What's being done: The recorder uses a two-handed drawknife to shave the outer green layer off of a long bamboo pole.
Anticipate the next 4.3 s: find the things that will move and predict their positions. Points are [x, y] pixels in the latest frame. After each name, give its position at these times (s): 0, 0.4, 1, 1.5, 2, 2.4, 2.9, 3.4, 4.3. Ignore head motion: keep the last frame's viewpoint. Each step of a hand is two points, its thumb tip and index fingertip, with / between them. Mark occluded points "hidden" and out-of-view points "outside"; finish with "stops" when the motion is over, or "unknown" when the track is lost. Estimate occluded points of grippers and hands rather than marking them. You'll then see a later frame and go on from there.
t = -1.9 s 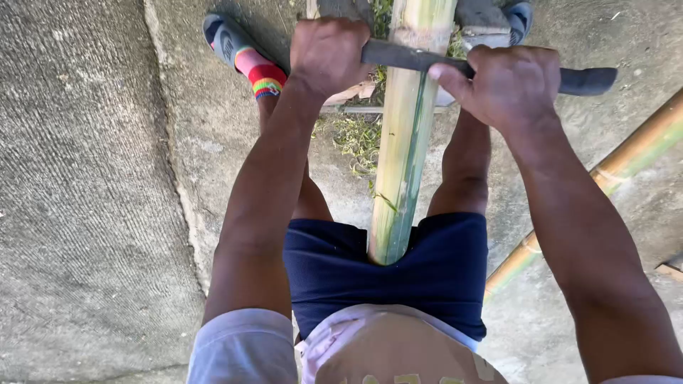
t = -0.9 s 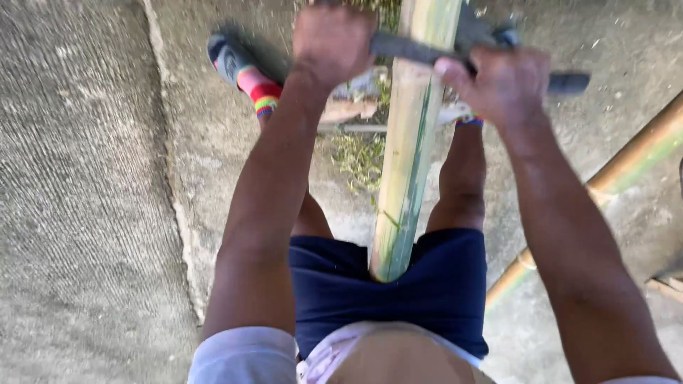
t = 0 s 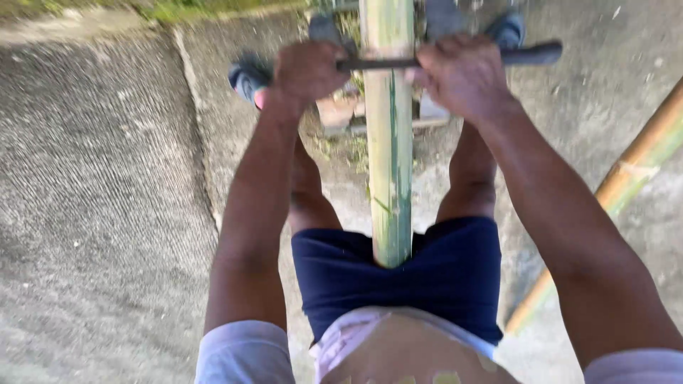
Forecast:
dark metal drawknife: [416, 62] [408, 58] [411, 150] [421, 136] [422, 70] [421, 93] [419, 99] [422, 121] [422, 82]
left hand: [341, 77]/[344, 71] [374, 65]/[341, 56] [375, 160]/[345, 154] [388, 142]/[355, 140] [390, 76]/[357, 68] [388, 99]/[358, 90] [385, 109]/[352, 97] [386, 124]/[353, 119] [376, 92]/[345, 93]
right hand: [409, 77]/[436, 69] [406, 69]/[429, 64] [400, 156]/[429, 157] [412, 142]/[440, 141] [415, 80]/[445, 80] [412, 103]/[443, 103] [410, 108]/[438, 109] [414, 122]/[441, 121] [408, 90]/[444, 93]

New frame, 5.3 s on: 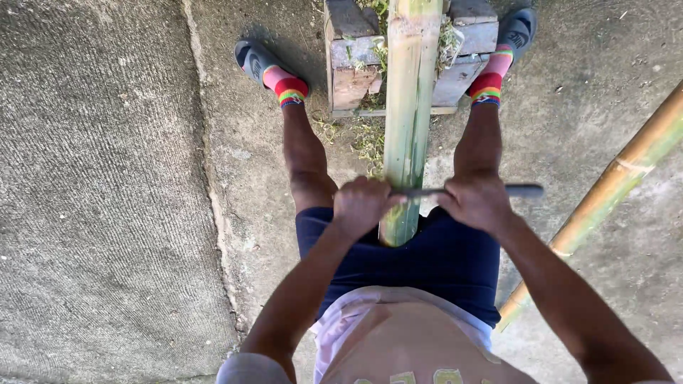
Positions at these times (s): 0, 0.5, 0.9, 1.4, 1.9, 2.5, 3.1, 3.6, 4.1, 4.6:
dark metal drawknife: [438, 192] [452, 21] [452, 28] [442, 134] [443, 35] [437, 119] [434, 91] [433, 113] [436, 67] [430, 158]
left hand: [408, 200]/[378, 198] [406, 30]/[371, 30] [407, 32]/[379, 31] [407, 139]/[376, 139] [401, 42]/[369, 37] [403, 126]/[374, 122] [402, 93]/[366, 90] [401, 118]/[365, 116] [401, 70]/[365, 67] [401, 166]/[368, 167]
right hand: [435, 193]/[455, 197] [445, 39]/[476, 40] [450, 39]/[479, 36] [435, 144]/[463, 143] [432, 48]/[462, 51] [429, 126]/[457, 130] [426, 96]/[456, 103] [425, 120]/[453, 124] [424, 75]/[456, 78] [428, 164]/[449, 168]

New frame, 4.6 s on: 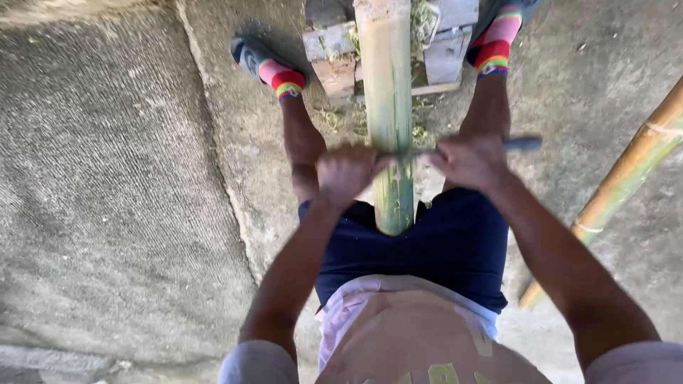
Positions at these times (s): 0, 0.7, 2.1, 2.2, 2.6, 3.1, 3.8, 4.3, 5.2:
dark metal drawknife: [427, 153] [422, 96] [426, 197] [424, 179] [422, 31] [422, 198] [418, 31] [423, 215] [424, 22]
left hand: [396, 164]/[363, 167] [387, 104]/[352, 107] [397, 207]/[369, 207] [396, 191]/[365, 194] [394, 31]/[366, 19] [394, 204]/[365, 201] [383, 41]/[355, 33] [391, 219]/[367, 213] [394, 25]/[359, 14]
right hand: [426, 159]/[449, 160] [413, 104]/[447, 105] [421, 201]/[442, 198] [423, 182]/[443, 179] [418, 47]/[448, 51] [419, 202]/[443, 201] [411, 41]/[450, 42] [417, 221]/[437, 218] [420, 34]/[452, 40]

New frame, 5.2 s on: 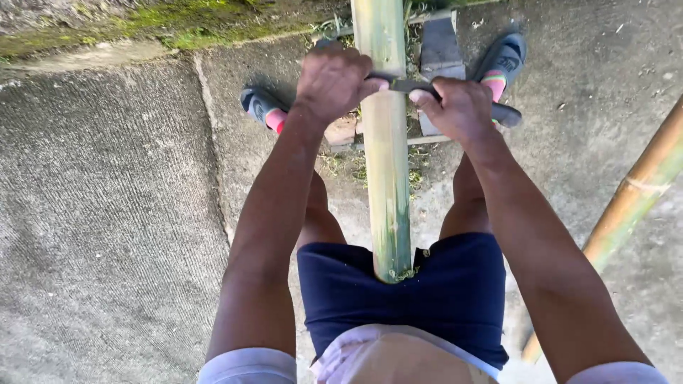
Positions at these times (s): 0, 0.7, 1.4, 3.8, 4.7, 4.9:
dark metal drawknife: [414, 86] [419, 242] [431, 76] outside [407, 0] [419, 56]
left hand: [387, 89]/[354, 76] [388, 246]/[367, 238] [385, 93]/[356, 80] unknown
right hand: [410, 96]/[439, 101] [423, 241]/[439, 244] [418, 91]/[450, 83] outside [396, 23]/[436, 21] [405, 71]/[444, 72]

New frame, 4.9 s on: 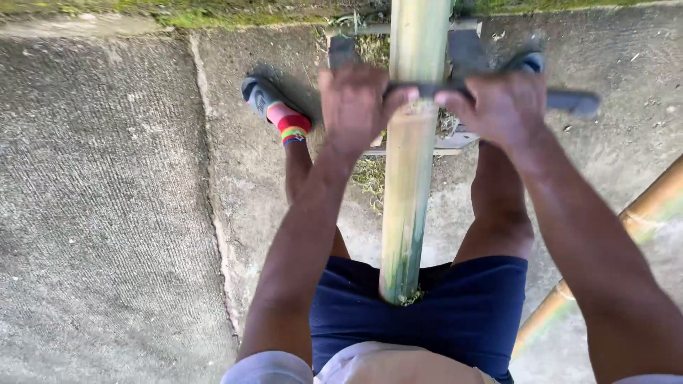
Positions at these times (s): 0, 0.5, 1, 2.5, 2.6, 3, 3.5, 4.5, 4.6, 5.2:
dark metal drawknife: [457, 93] [470, 26] [477, 33] [441, 63] [443, 102] [430, 63] [430, 39] [439, 210] [442, 178] [434, 228]
right hand: [437, 107]/[480, 110] [451, 46]/[482, 35] [457, 47]/[488, 36] [423, 70]/[459, 73] [421, 109]/[453, 112] [414, 70]/[450, 77] unknown

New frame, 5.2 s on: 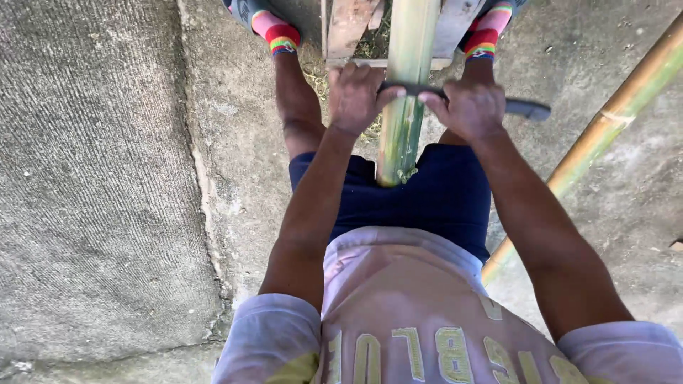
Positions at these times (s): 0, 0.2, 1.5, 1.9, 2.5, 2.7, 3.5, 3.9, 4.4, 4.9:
dark metal drawknife: [438, 95] [431, 153] [424, 148] outside [428, 50] [427, 36] [431, 8] [424, 53] [422, 155] outside
left hand: [405, 90]/[376, 84] [404, 148]/[382, 140] [399, 143]/[375, 143] unknown
right hand: [418, 98]/[450, 100] [416, 153]/[445, 156] [414, 149]/[439, 152] outside [413, 56]/[441, 62] [416, 46]/[441, 59] [423, 20]/[447, 36] [414, 60]/[440, 72] [412, 160]/[435, 163] outside/[462, 11]

